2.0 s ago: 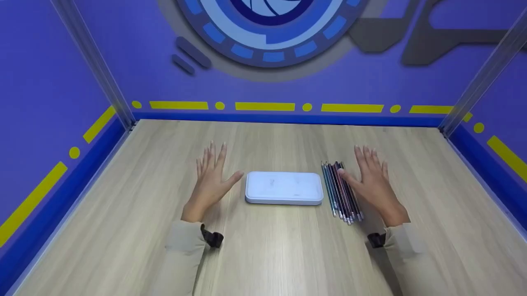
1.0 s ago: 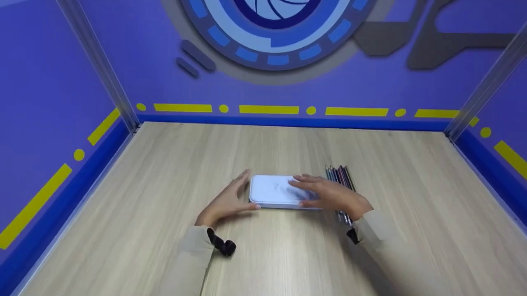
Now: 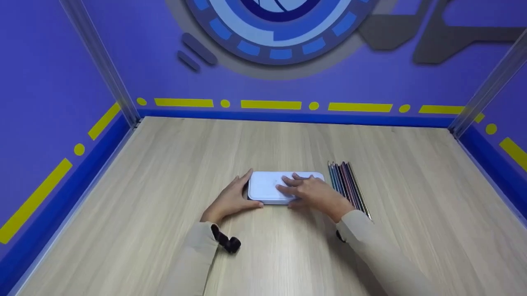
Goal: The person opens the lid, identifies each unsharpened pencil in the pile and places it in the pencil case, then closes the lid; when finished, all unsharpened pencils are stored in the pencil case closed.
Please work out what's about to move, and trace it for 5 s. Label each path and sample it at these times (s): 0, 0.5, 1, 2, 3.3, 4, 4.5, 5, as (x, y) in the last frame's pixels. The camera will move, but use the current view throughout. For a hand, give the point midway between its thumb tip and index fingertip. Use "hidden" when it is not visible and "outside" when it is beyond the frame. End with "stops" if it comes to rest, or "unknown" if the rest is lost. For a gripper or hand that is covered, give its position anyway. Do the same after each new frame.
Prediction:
white plastic pencil case: (285, 187) (285, 187) (285, 187) (287, 188) (288, 180) stops
right hand: (285, 199) (285, 197) (288, 194) (303, 182) (321, 151) (327, 144) (323, 147) (321, 149)

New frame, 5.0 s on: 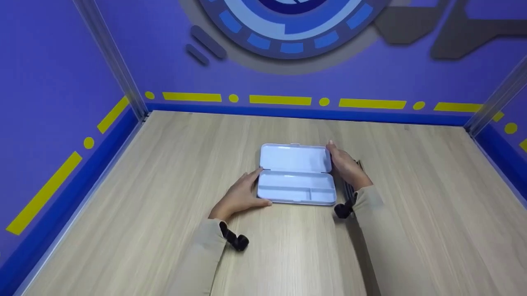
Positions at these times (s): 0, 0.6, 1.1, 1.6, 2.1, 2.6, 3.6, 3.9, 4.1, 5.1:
yellow striped pencil: hidden hidden hidden (371, 191) (371, 191) (371, 191) (375, 188) (375, 187) (373, 183) (340, 164)
right hand: (332, 147) (334, 148) (349, 156) (364, 169) (371, 187) (372, 191) (375, 189) (376, 187) (375, 185) (344, 169)

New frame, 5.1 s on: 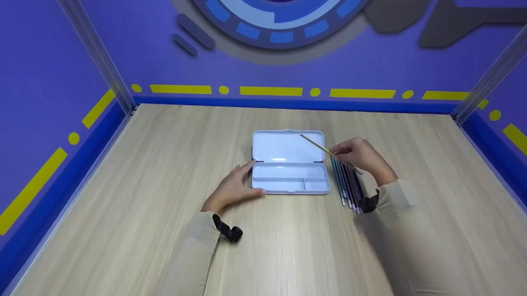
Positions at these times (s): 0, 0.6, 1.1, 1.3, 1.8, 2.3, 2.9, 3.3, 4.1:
yellow striped pencil: (332, 154) (305, 155) (292, 161) (290, 164) (288, 168) stops
right hand: (336, 158) (307, 159) (296, 165) (295, 167) (294, 170) (297, 169) (313, 164) (328, 162) (349, 166)

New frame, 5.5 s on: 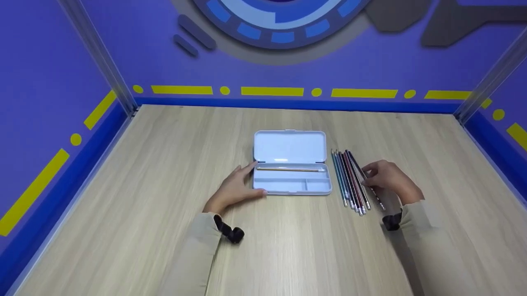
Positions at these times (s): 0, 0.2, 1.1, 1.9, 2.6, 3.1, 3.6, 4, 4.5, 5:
dark blue striped pencil: (366, 179) (367, 179) (354, 160) (332, 154) (306, 156) (297, 161) (291, 167) (290, 169) (290, 173) (290, 173)
right hand: (365, 180) (365, 180) (356, 163) (333, 156) (308, 159) (299, 165) (294, 171) (292, 172) (293, 172) (299, 169)

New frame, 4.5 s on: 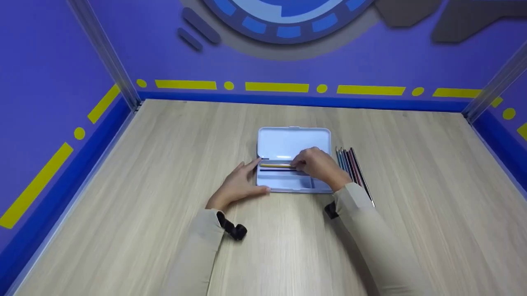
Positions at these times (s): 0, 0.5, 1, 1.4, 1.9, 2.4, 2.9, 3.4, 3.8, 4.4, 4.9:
dark striped pencil: hidden hidden hidden hidden (363, 178) (363, 178) (364, 178) (364, 177) (366, 175) (361, 165) (353, 155)
right hand: (297, 169) (303, 166) (323, 163) (342, 162) (357, 169) (362, 177) (364, 179) (364, 179) (365, 178) (365, 168) (357, 160)

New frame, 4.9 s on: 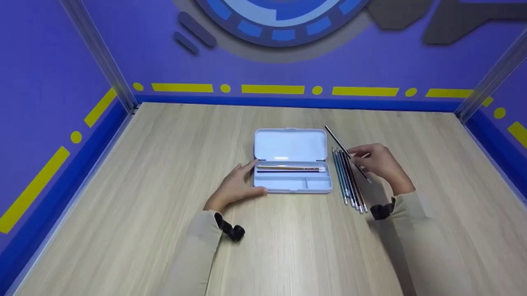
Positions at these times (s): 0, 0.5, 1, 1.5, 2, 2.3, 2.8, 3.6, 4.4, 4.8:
dark striped pencil: (348, 155) (333, 151) (313, 150) (298, 158) (292, 166) stops
right hand: (353, 160) (337, 154) (317, 154) (304, 163) (300, 169) (300, 170) (304, 169) (332, 167) (352, 172) (356, 178)

